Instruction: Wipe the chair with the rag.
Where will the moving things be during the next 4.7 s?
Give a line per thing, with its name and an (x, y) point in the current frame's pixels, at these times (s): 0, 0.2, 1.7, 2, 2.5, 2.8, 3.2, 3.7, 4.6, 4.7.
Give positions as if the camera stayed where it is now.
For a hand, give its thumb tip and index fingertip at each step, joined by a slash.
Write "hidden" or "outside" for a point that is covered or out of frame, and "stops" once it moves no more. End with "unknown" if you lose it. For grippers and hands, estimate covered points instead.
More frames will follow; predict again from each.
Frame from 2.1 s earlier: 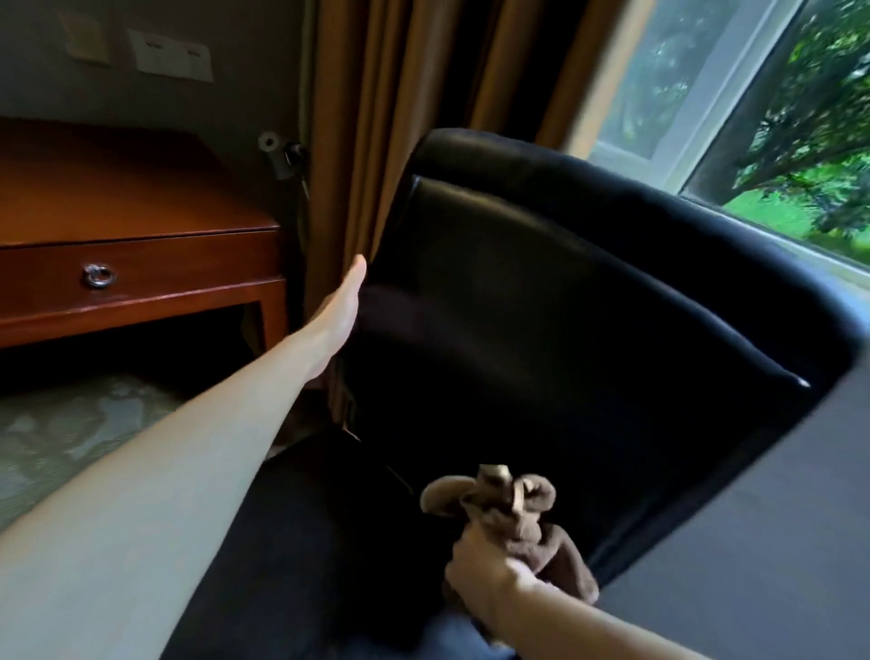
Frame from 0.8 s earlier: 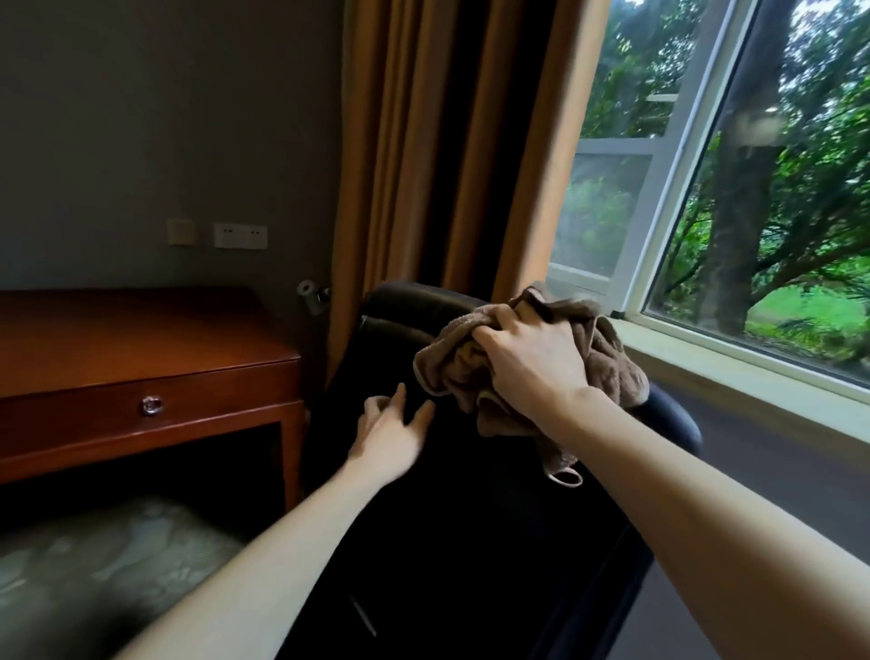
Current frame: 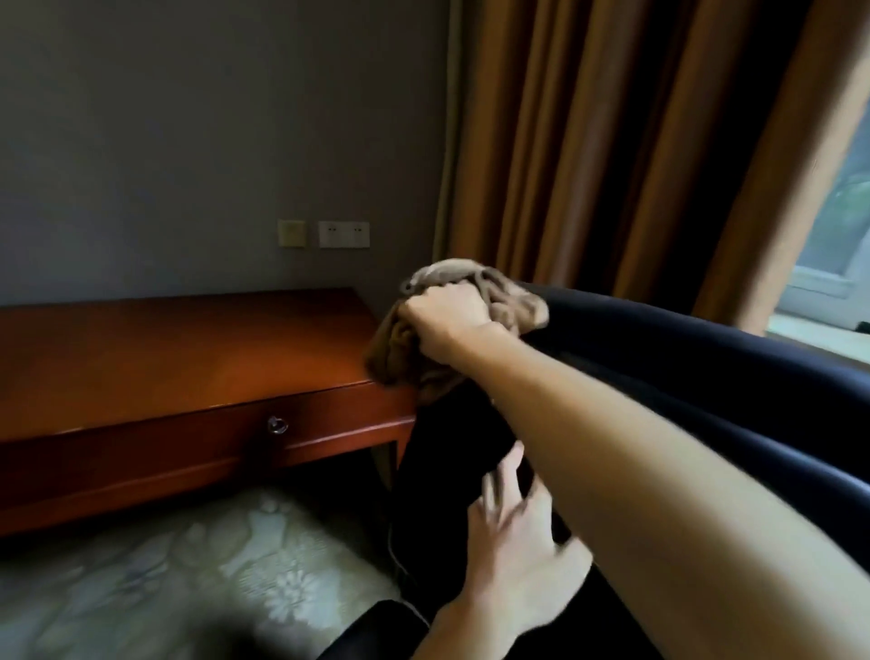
brown rag: (449, 320) (566, 322) hidden hidden hidden hidden outside hidden outside outside
black leather swivel chair: (571, 476) (628, 520) hidden hidden hidden hidden hidden hidden outside outside
right hand: (423, 329)/(414, 324) (537, 302)/(525, 291) unknown

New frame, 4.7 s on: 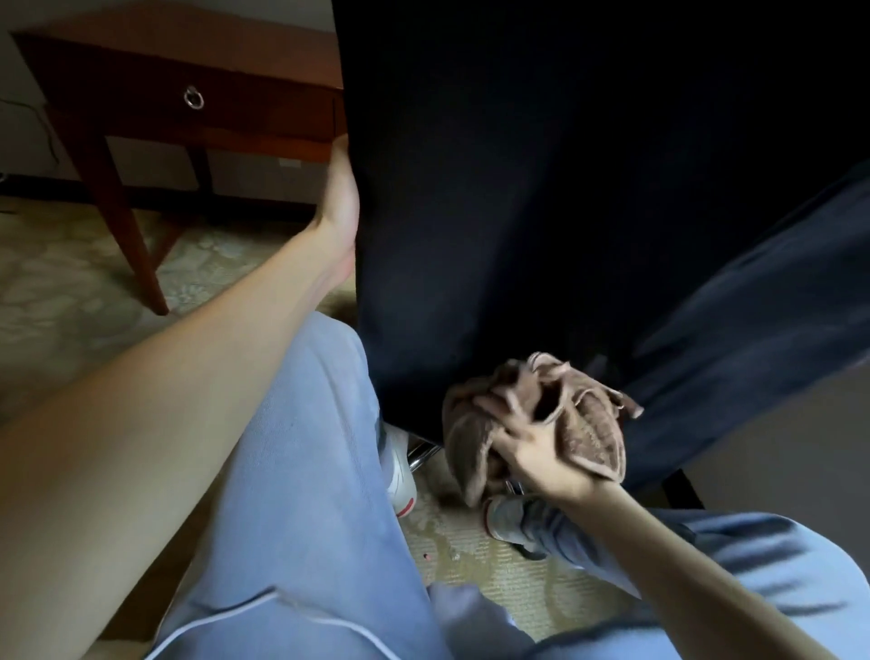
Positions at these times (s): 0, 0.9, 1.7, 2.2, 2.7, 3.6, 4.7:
brown rag: (533, 422) (428, 392) (458, 247) (411, 353) (385, 413) (670, 323) (489, 447)
black leather swivel chair: (571, 245) (507, 247) (563, 227) (546, 229) (531, 231) (579, 228) (569, 215)
left hand: (342, 138)/(394, 154) (370, 194)/(406, 207) (360, 245)/(402, 263) unknown
right hand: (485, 413)/(471, 396) (405, 402)/(397, 364) (427, 271)/(400, 226) unknown

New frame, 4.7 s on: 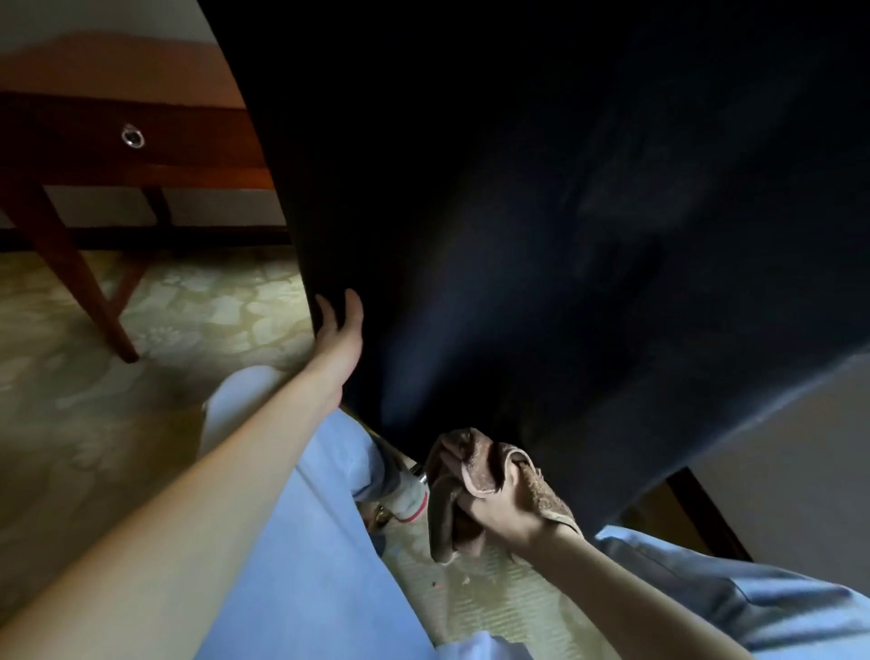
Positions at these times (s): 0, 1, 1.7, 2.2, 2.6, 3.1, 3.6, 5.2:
brown rag: (487, 487) outside outside (790, 325) (700, 450) (637, 463) (586, 473) (602, 486)
black leather swivel chair: (544, 231) (529, 312) (526, 314) (528, 282) (508, 256) (489, 261) (491, 261) (506, 251)
left hand: (348, 285)/(318, 291) (378, 181)/(321, 171) (411, 127)/(332, 120) (403, 120)/(354, 119) (352, 85)/(316, 126) (383, 102)/(347, 129) (362, 83)/(345, 95) (364, 223)/(345, 219)
right hand: (446, 504)/(464, 466) outside/(750, 43) (812, 279)/(787, 191) (721, 357)/(747, 282) (660, 453)/(661, 395) unknown

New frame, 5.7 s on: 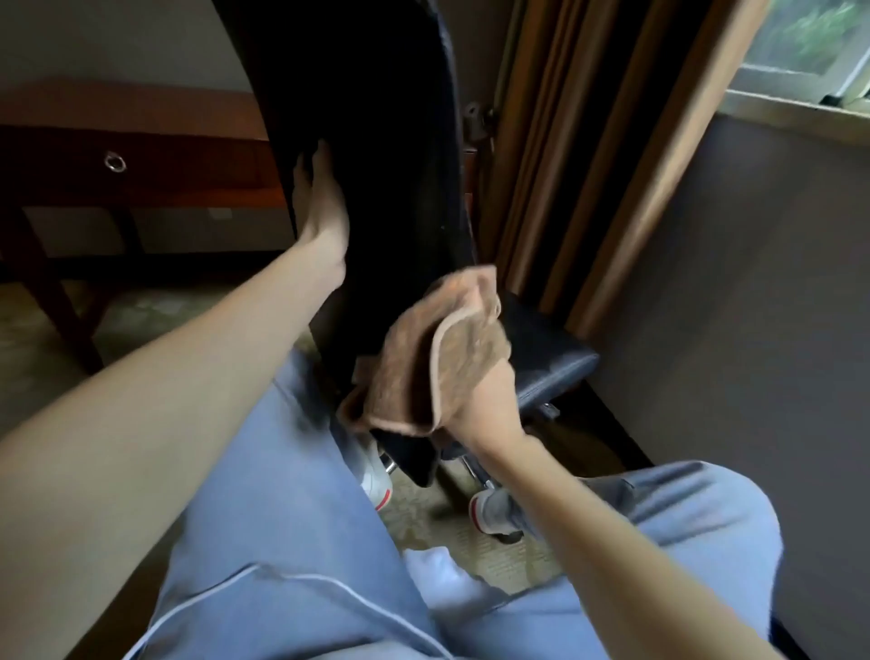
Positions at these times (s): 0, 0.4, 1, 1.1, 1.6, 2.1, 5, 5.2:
brown rag: (432, 357) (446, 361) (357, 317) (374, 348) (313, 240) (381, 373) hidden (366, 197)
black leather swivel chair: (401, 259) (388, 276) (368, 255) (367, 247) (363, 244) (373, 250) hidden (356, 180)
left hand: (321, 143)/(315, 148) (293, 165)/(346, 196) (278, 182)/(310, 196) (276, 172)/(307, 192) (255, 206)/(297, 214) (245, 177)/(265, 208) unknown
right hand: (434, 373)/(442, 370) (453, 383)/(452, 371) (349, 350)/(335, 285) (367, 384)/(344, 339) (305, 256)/(308, 195) (394, 380)/(386, 364) unknown

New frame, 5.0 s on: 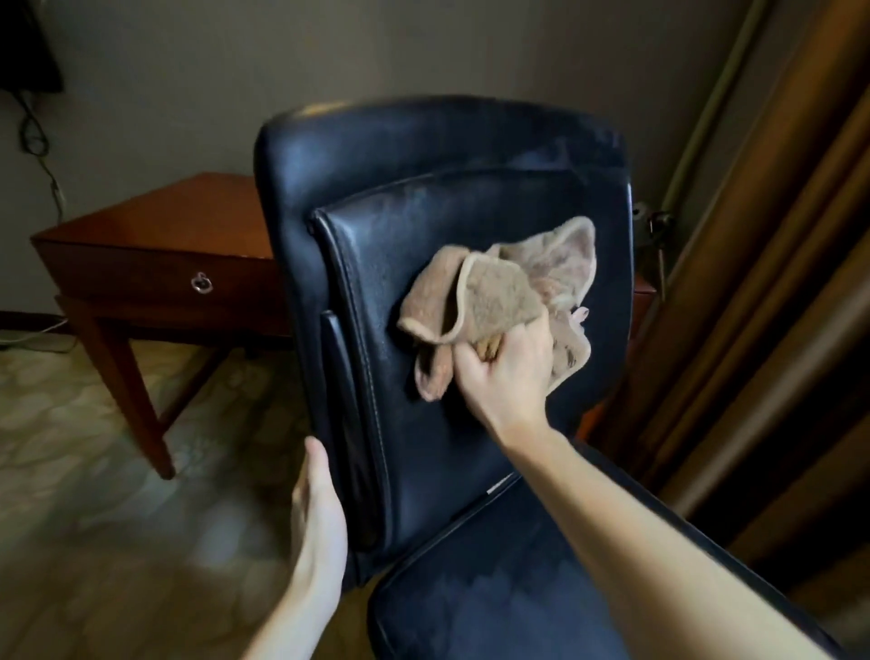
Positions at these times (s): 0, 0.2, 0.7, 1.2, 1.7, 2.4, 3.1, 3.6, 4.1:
brown rag: hidden (490, 425) (623, 495) (635, 527) outside (693, 562) (634, 620) (670, 562) outside
black leather swivel chair: hidden (480, 420) (518, 469) (562, 516) stops

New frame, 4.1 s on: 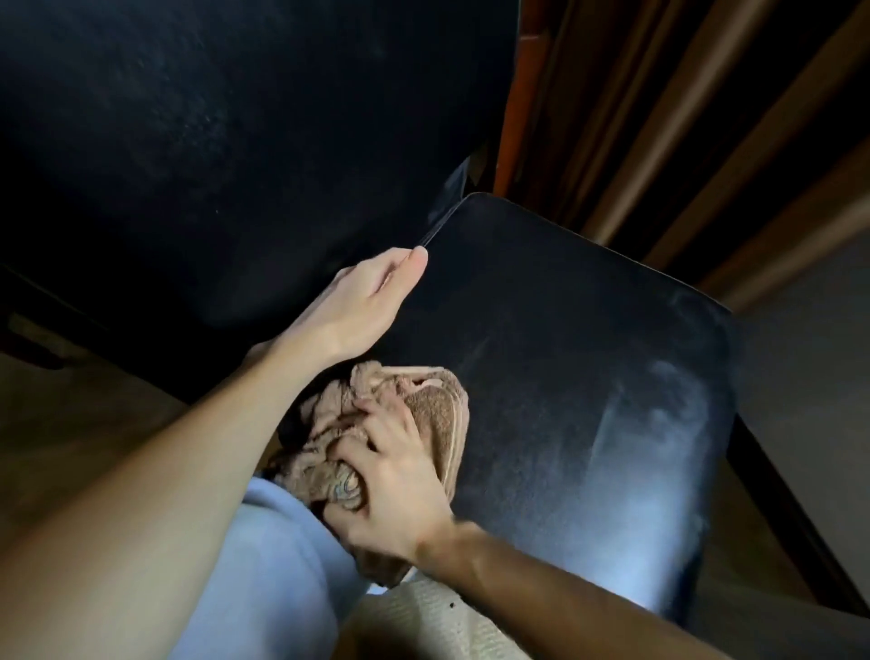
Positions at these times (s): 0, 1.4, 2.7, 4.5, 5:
brown rag: (381, 449) (360, 355) (344, 286) (451, 286) (592, 280)
black leather swivel chair: (374, 279) (374, 279) (375, 246) (438, 225) (438, 225)
left hand: (421, 250)/(421, 281) (189, 311)/(195, 307) (182, 284)/(204, 281) (381, 353)/(371, 332) (400, 336)/(394, 340)
right hand: (332, 505)/(338, 455) (291, 385)/(315, 347) (356, 273)/(356, 248) (416, 276)/(409, 247) (558, 299)/(571, 254)

